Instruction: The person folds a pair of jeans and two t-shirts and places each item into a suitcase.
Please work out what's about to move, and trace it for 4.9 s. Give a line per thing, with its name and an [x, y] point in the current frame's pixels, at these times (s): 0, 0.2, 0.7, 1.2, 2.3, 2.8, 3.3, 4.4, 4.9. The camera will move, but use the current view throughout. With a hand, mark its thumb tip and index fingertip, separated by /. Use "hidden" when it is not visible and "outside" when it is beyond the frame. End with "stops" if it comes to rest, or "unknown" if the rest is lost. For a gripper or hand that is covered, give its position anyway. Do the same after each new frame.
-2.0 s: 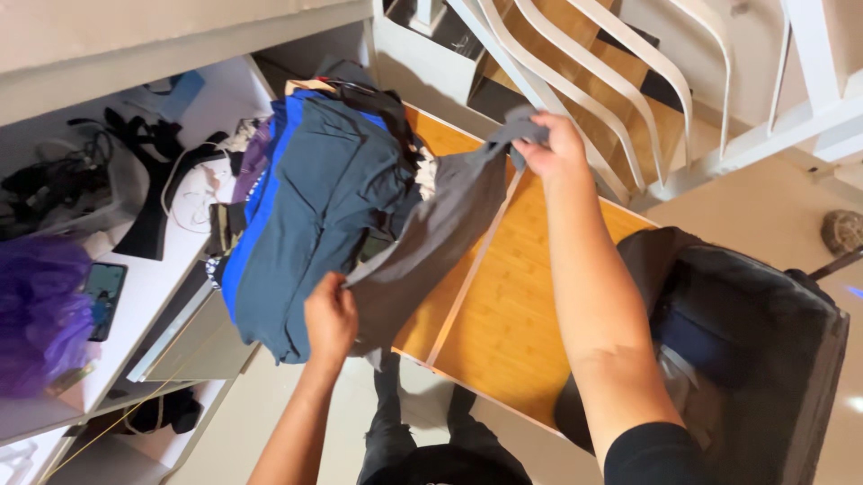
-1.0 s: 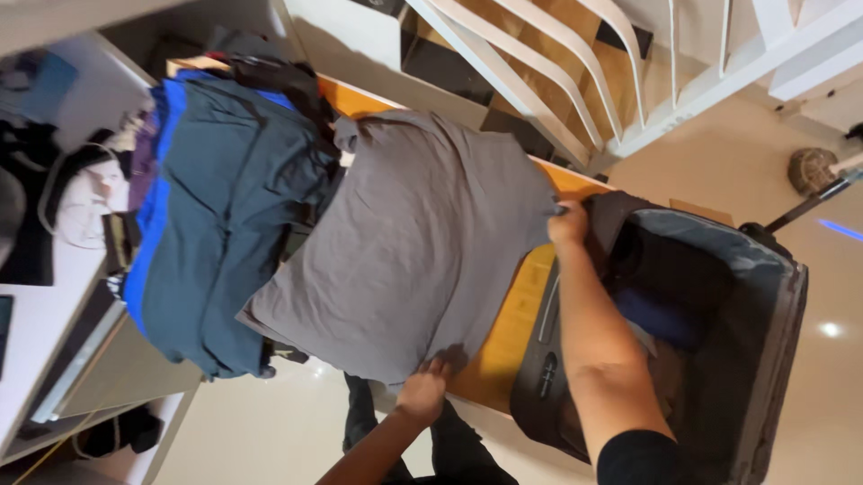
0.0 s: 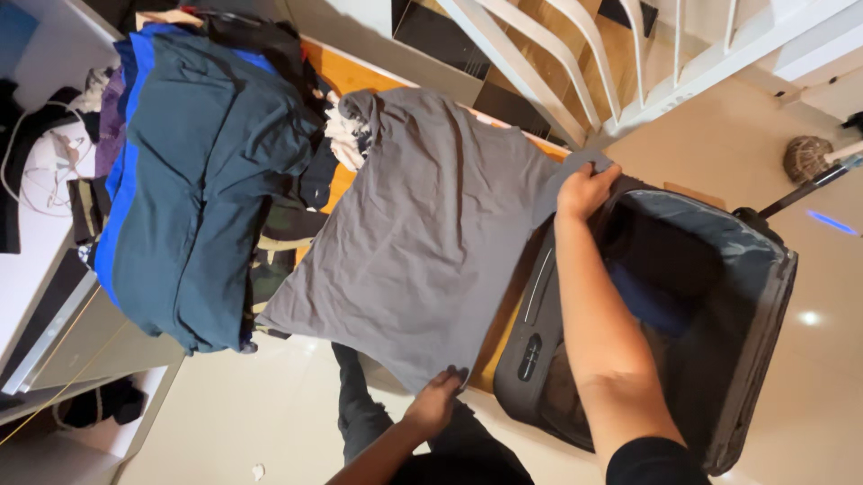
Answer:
gray t-shirt: [421, 236] [421, 235] [407, 225] [408, 227] [410, 227] [409, 225] [407, 225] [421, 227] [406, 242]
left hand: [446, 397]/[460, 373] [439, 399]/[451, 385] [390, 378]/[396, 358] [377, 362]/[374, 347] [375, 360]/[367, 355] [412, 359]/[423, 324] [421, 352]/[434, 317] [384, 331]/[377, 302] [326, 318]/[317, 286]
right hand: [588, 162]/[607, 157] [580, 170]/[595, 157] [521, 151]/[526, 141] [492, 172]/[505, 166] [506, 211]/[523, 188] [503, 195]/[511, 172] [480, 203]/[483, 177] [442, 176]/[442, 158] [376, 147]/[375, 130]

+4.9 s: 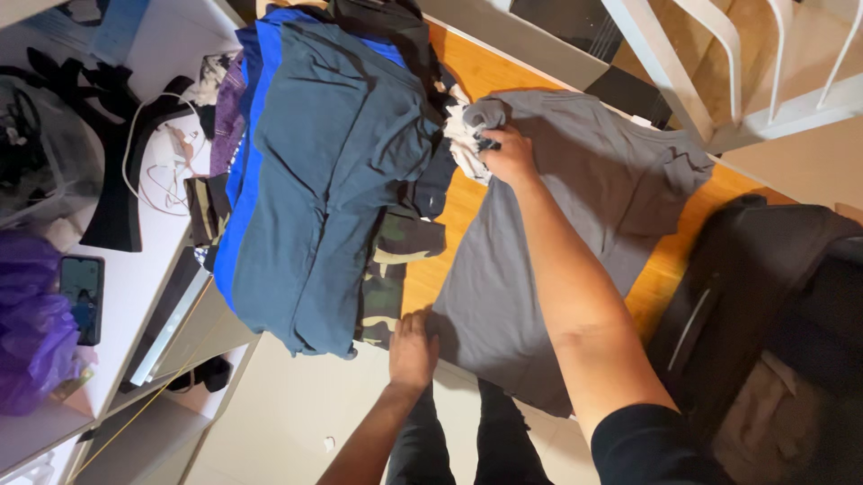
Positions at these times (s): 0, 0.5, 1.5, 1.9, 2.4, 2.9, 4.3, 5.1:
gray t-shirt: [519, 263] [532, 266] [559, 270] [564, 267] [532, 261] [561, 261] [556, 265] [574, 269]
left hand: [435, 340]/[426, 306] [436, 352]/[426, 338] [479, 404]/[479, 376] [487, 401]/[483, 380] [422, 370]/[417, 363] [473, 407]/[475, 388] [491, 408]/[474, 402] [478, 371]/[470, 350]
right hand: [485, 154]/[485, 135] [532, 121]/[550, 108] [627, 191]/[628, 190] [601, 145]/[599, 141] [546, 110]/[556, 103] [647, 162]/[651, 152] [591, 201]/[609, 177] [546, 388]/[560, 387]

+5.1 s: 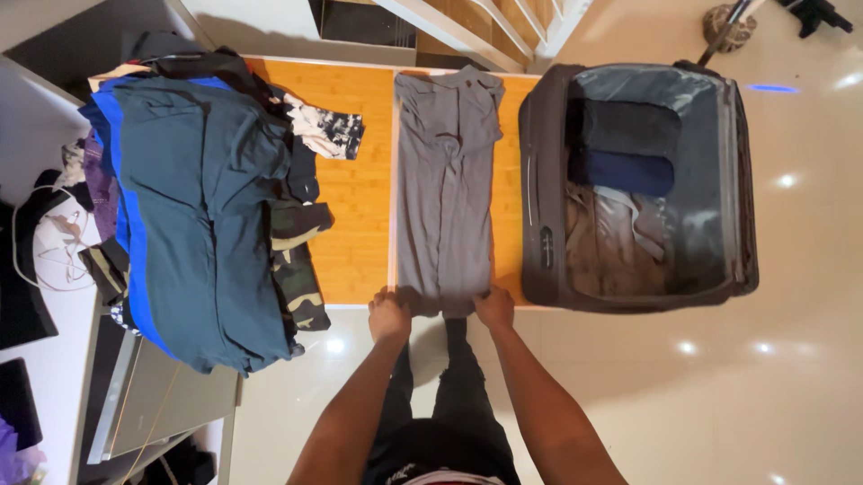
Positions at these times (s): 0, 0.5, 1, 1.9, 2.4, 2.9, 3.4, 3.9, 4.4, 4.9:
gray t-shirt: [445, 191] [444, 212] [441, 214] [441, 207] [441, 207] [443, 203] [442, 200] [439, 200] [433, 193] [437, 193]
left hand: [407, 307]/[394, 294] [400, 316]/[386, 304] [393, 336]/[399, 329] [397, 318]/[390, 325] [393, 324]/[391, 323] [394, 322]/[389, 318] [397, 300]/[389, 302] [409, 327]/[412, 300] [406, 304]/[411, 296] [406, 300]/[411, 285]
right hand: [472, 298]/[485, 294] [472, 321]/[495, 289] [484, 334]/[492, 318] [479, 325]/[481, 326] [481, 324]/[488, 311] [484, 320]/[482, 312] [482, 317]/[482, 312] [477, 311]/[491, 305] [481, 302]/[498, 295] [455, 305]/[456, 296]

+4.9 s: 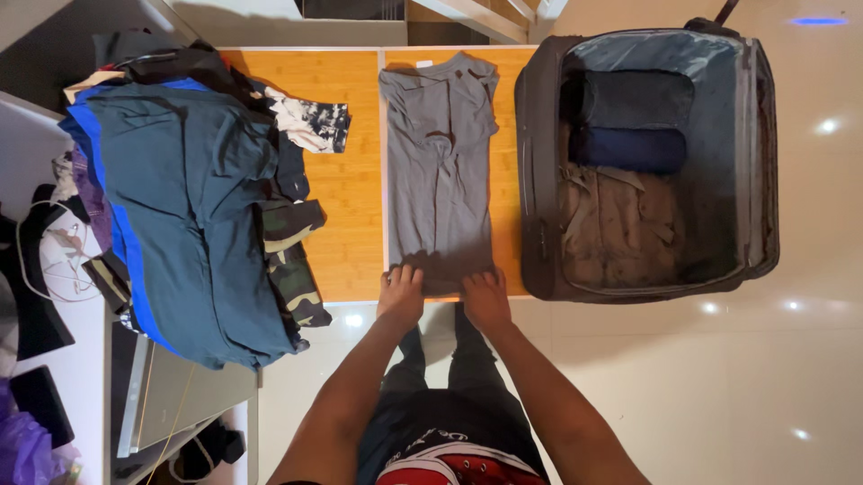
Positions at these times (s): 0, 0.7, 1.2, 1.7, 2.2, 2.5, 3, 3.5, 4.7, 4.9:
gray t-shirt: [438, 178] [437, 171] [438, 186] [442, 184] [439, 187] [443, 191] [439, 195] [441, 199] [446, 204] [444, 210]
left hand: [414, 292]/[418, 275] [418, 269]/[424, 255] [421, 292]/[423, 278] [427, 282]/[427, 260] [426, 275]/[428, 264] [430, 285]/[432, 260] [421, 270]/[428, 258] [424, 279]/[429, 261] [432, 277]/[440, 251] [432, 274]/[440, 255]
right hand: [465, 293]/[466, 284] [463, 287]/[454, 264] [465, 287]/[456, 268] [463, 283]/[455, 267] [460, 291]/[454, 264] [467, 278]/[457, 262] [463, 290]/[456, 262] [465, 276]/[461, 259] [472, 269]/[464, 248] [471, 270]/[463, 249]

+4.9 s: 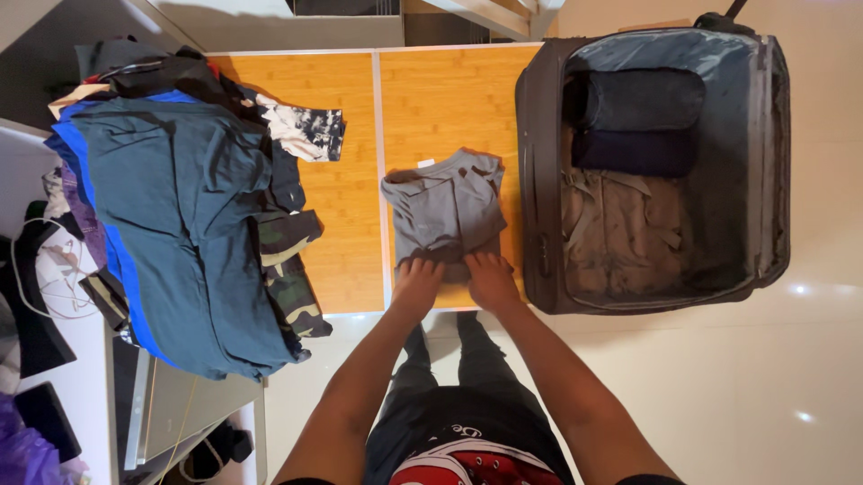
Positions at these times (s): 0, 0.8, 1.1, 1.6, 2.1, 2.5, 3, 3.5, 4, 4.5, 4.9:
gray t-shirt: [446, 218] [445, 218] [443, 222] [441, 227] [442, 225] [441, 225] [442, 237] [433, 264] [481, 242] [598, 248] [596, 236]
left hand: [434, 285]/[442, 265] [433, 269]/[438, 253] [434, 265]/[434, 249] [424, 267]/[431, 247] [424, 258]/[432, 233] [424, 244]/[426, 232] [428, 245]/[425, 231] [417, 267]/[395, 244] [443, 248]/[428, 232] [561, 247]/[577, 233] [556, 236]/[571, 224]
right hand: [474, 280]/[466, 258] [459, 278]/[460, 250] [468, 269]/[457, 246] [457, 276]/[456, 246] [459, 254]/[458, 231] [459, 248]/[449, 222] [460, 236]/[459, 221] [453, 259]/[470, 245] [528, 237]/[536, 217] [638, 246]/[659, 230] [633, 241]/[650, 224]

